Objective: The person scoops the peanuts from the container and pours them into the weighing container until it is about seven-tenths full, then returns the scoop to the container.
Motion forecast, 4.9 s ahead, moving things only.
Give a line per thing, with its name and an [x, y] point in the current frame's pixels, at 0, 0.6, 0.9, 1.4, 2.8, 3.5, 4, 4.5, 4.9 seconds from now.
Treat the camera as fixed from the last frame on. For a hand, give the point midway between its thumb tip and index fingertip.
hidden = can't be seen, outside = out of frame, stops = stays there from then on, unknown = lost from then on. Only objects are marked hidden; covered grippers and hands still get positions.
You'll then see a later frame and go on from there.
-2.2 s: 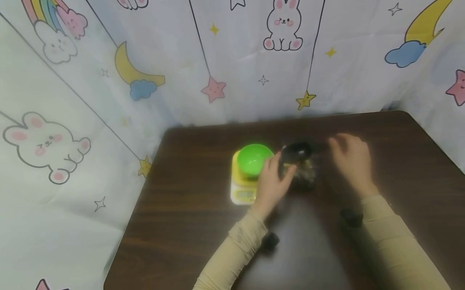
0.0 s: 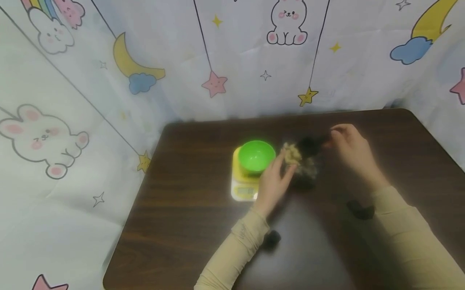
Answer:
right hand: [335, 131] [332, 136] [332, 138] [334, 137] [331, 140] [331, 140] [333, 139] [334, 139] [339, 141]

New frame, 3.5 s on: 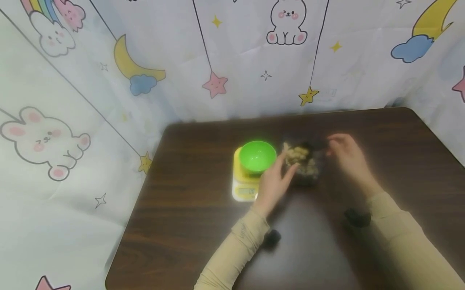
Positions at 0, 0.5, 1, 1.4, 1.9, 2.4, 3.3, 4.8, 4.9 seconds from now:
black plastic scoop: [306, 150] [306, 149] [306, 148] [307, 148] [308, 147] [307, 150] [306, 150] [282, 137] [281, 137]
left hand: [294, 156] [293, 156] [294, 157] [295, 157] [294, 157] [292, 157] [291, 156] [251, 150] [251, 152]
right hand: [332, 140] [334, 139] [335, 139] [340, 140] [342, 142] [341, 143] [340, 145] [313, 129] [311, 129]

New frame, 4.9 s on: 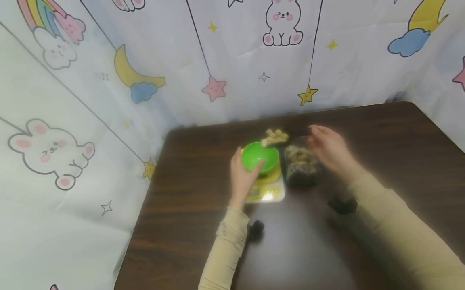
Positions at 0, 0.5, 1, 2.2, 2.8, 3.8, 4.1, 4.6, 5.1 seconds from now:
black plastic scoop: [282, 137] [278, 140] [275, 144] [278, 143] [287, 134] [310, 136] [312, 140] [307, 145] [304, 146]
left hand: [253, 154] [260, 157] [261, 158] [259, 158] [265, 151] [299, 150] stops
right hand: [312, 128] [308, 129] [304, 130] [298, 125] [312, 114] [333, 112] [326, 120] [324, 128] [320, 130]

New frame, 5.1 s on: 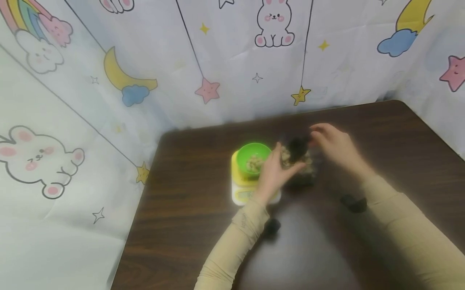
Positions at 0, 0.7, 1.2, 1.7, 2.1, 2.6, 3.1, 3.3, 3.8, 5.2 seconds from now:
black plastic scoop: [299, 147] [297, 150] [296, 146] [299, 147] [302, 148] [303, 151] [305, 150] [305, 149] [308, 148] [288, 133]
right hand: [314, 130] [315, 134] [314, 134] [324, 133] [328, 138] [335, 144] [339, 145] [341, 145] [343, 145] [322, 128]

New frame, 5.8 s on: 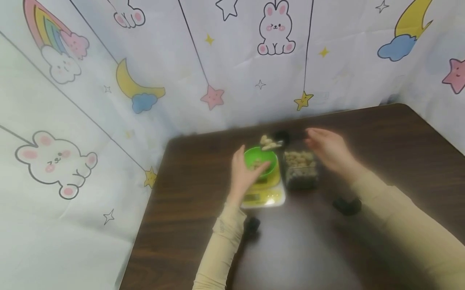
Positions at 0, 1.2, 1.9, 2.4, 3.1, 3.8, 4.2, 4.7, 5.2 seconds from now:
black plastic scoop: [279, 139] [269, 150] [268, 151] [268, 150] [280, 138] [302, 138] [306, 143] [308, 147] [307, 149]
left hand: [258, 153] [261, 163] [259, 163] [255, 161] [273, 150] [294, 151] [297, 153] [297, 154] unknown
right hand: [310, 131] [293, 135] [290, 135] [291, 133] [308, 119] [330, 116] [331, 119] [323, 122] [319, 123]

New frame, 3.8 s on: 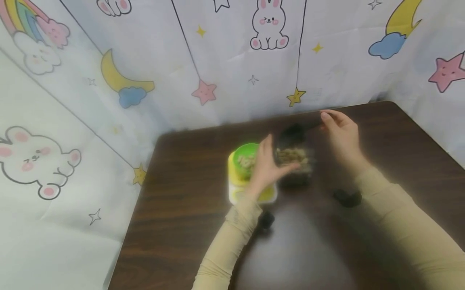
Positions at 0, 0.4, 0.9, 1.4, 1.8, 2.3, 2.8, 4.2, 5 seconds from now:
black plastic scoop: [295, 135] [299, 140] [300, 143] [299, 146] [298, 147] [298, 145] [291, 148] stops
right hand: [323, 112] [323, 116] [315, 119] [312, 120] [311, 121] [307, 124] [302, 130] [303, 129] [314, 131]

